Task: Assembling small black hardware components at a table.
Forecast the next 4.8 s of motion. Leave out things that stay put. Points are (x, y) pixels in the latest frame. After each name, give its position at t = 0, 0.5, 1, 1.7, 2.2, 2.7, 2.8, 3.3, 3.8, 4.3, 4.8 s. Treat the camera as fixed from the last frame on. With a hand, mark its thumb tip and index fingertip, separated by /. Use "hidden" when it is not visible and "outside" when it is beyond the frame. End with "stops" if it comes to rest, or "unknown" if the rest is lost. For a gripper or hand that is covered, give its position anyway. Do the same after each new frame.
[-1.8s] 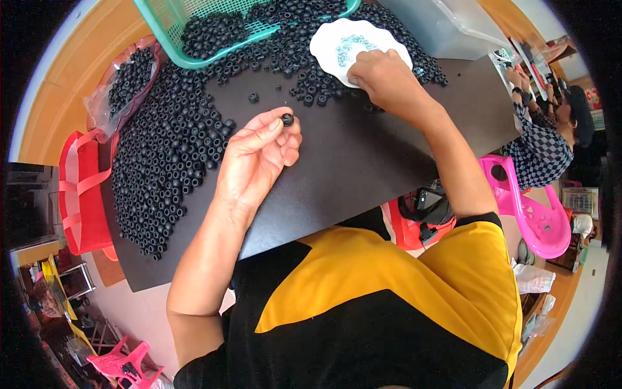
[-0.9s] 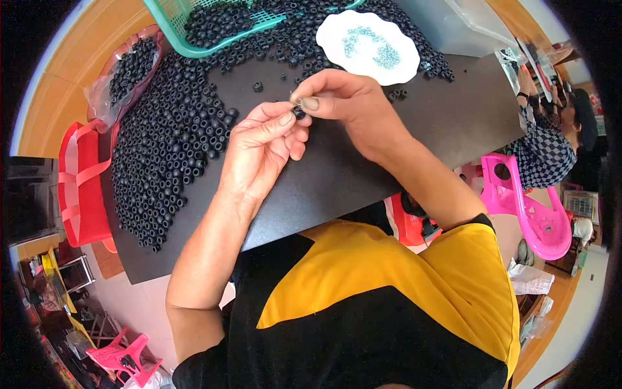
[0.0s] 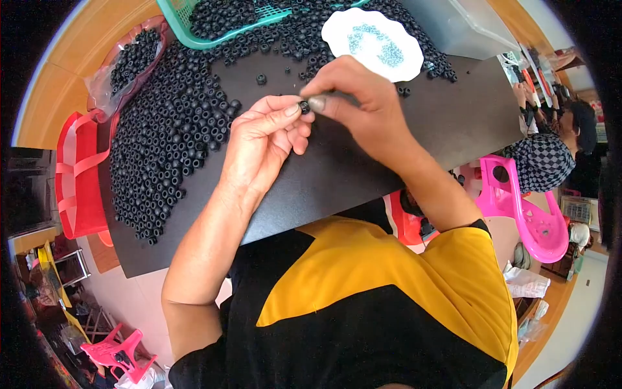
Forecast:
black ball-shaped housing: (304, 107) (316, 119) (323, 126) (350, 174) (318, 125) (282, 92) (282, 91) (282, 91) (279, 93) (279, 94) (269, 90)
small black cylindrical insert: hidden (281, 97) (281, 97) hidden hidden (292, 69) (288, 73) (281, 81) (278, 86) (277, 87) (270, 85)
left hand: (290, 105)/(298, 100) (304, 115)/(313, 110) (314, 122)/(322, 118) (344, 168)/(351, 163) (302, 118)/(319, 113) (267, 92)/(280, 86) (266, 92)/(279, 86) (265, 91)/(275, 87) (262, 91)/(272, 88) (263, 93)/(271, 90) (257, 92)/(261, 87)
right hand: (322, 99)/(316, 88) (372, 74)/(367, 62) (354, 92)/(359, 84) (287, 98)/(287, 90) (297, 91)/(293, 80) (298, 68)/(287, 61) (296, 72)/(284, 65) (289, 83)/(277, 74) (284, 85)/(273, 82) (286, 84)/(274, 82) (276, 98)/(268, 76)

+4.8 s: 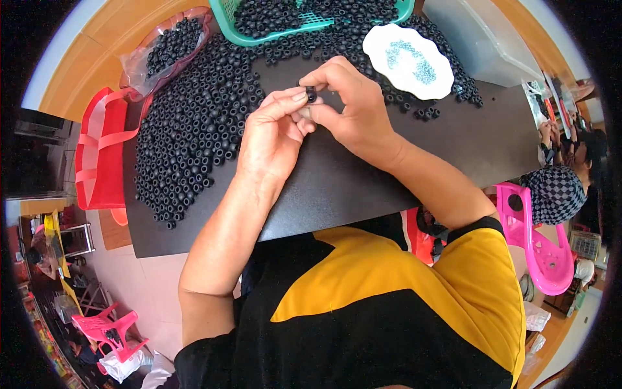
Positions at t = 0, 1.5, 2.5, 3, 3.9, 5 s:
left hand: (298, 95)/(301, 91) (297, 99)/(298, 88) (298, 102)/(303, 90) (302, 101)/(299, 83) (301, 103)/(299, 84) (371, 166)/(377, 162)
right hand: (316, 104)/(311, 82) (322, 102)/(318, 82) (320, 104)/(317, 85) (321, 106)/(321, 90) (314, 111)/(321, 100) (310, 83)/(303, 73)

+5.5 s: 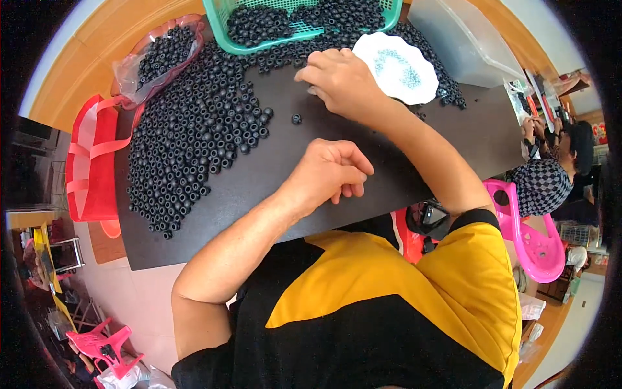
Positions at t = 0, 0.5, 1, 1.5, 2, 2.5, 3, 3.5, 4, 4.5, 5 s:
black ball-shaped housing: hidden hidden hidden hidden hidden (343, 94) (331, 112) (327, 112) (305, 104) (324, 113) (322, 119)
left hand: (363, 175)/(367, 173) (315, 126)/(307, 98) (316, 128)/(319, 114) (319, 127)/(321, 117) (321, 129)/(323, 119) (324, 120)/(321, 101) (335, 129)/(331, 103) (325, 119)/(324, 102) (293, 104)/(301, 95) (306, 108)/(316, 100) (312, 117)/(318, 109)
right hand: (317, 86)/(307, 78) (356, 78)/(356, 71) (353, 113)/(361, 105) (363, 93)/(364, 85) (356, 99)/(354, 88) (353, 96)/(340, 100) (339, 102)/(321, 116) (336, 103)/(325, 125) (332, 121)/(325, 132) (345, 116)/(338, 102) (335, 121)/(330, 110)

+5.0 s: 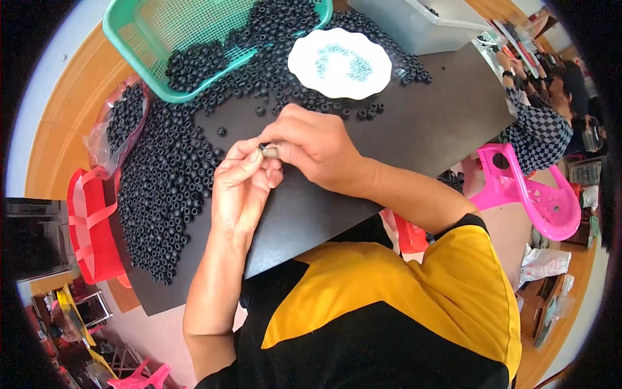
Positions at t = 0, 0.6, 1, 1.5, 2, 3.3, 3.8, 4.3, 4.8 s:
black ball-shaped housing: (263, 149) (269, 147) (271, 148) (270, 143) (276, 148) (242, 135) (250, 136) (219, 129) (226, 130)
small black cylindrical insert: hidden hidden hidden hidden hidden hidden (257, 116) (221, 200) (226, 198)
left hand: (254, 149)/(260, 138) (260, 147)/(268, 139) (262, 148)/(270, 140) (259, 145)/(269, 135) (267, 149)/(270, 141) (230, 140)/(236, 129) (238, 141)/(244, 132) (211, 135)/(212, 128) (216, 135)/(216, 128)
right hand: (276, 148)/(267, 139) (344, 63)/(338, 57) (345, 58)/(342, 56) (299, 123)/(295, 119) (290, 136)/(286, 131) (278, 109)/(278, 104) (269, 120)/(266, 110) (236, 194)/(222, 191) (233, 188)/(222, 186)

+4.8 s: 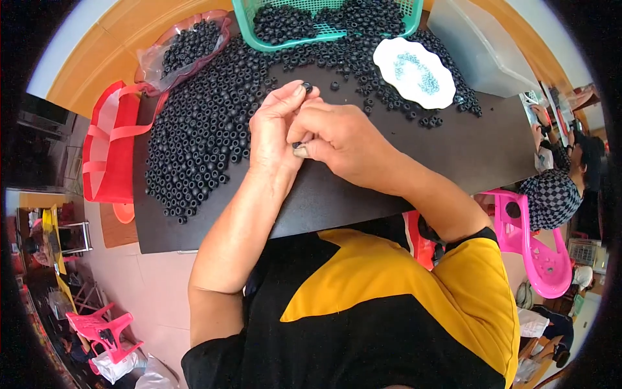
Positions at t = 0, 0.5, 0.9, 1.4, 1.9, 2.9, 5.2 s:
black ball-shaped housing: (307, 88) (323, 94) (327, 96) (326, 97) (322, 100) (332, 105) (326, 102)
small black cylindrical insert: (296, 146) (328, 80) (325, 87) (325, 90) (322, 95) hidden hidden
left hand: (297, 88)/(297, 83) (311, 94)/(317, 91) (313, 95)/(321, 91) (313, 96)/(318, 93) (309, 98)/(313, 92) (318, 99)/(327, 101) (309, 96)/(325, 96)
right hand: (307, 139)/(299, 132) (336, 84)/(328, 73) (333, 89)/(324, 80) (335, 90)/(329, 84) (332, 107)/(328, 87) (337, 109)/(342, 97) (334, 107)/(334, 86)

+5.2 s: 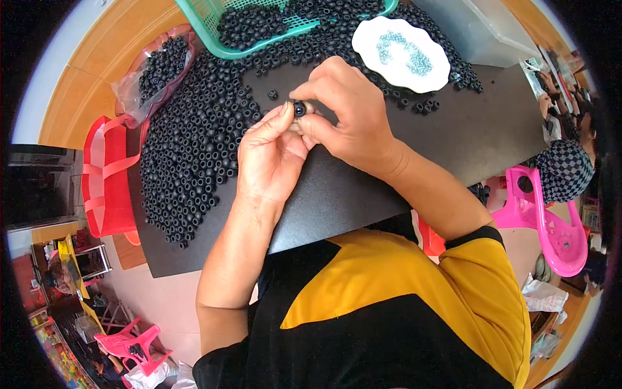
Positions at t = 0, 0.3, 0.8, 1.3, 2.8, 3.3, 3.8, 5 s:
left hand: (279, 106)/(297, 101) (284, 108)/(302, 107) (284, 105)/(302, 108) (315, 118)/(330, 127) (317, 117)/(318, 110) (311, 116)/(311, 108) (313, 117)/(314, 109) (300, 111)/(301, 94)
right hand: (310, 112)/(303, 91) (310, 118)/(309, 104) (309, 122)/(312, 105) (252, 71)/(248, 65) (310, 49)/(303, 39) (325, 85)/(319, 76) (343, 47)/(336, 42) (323, 113)/(319, 94)

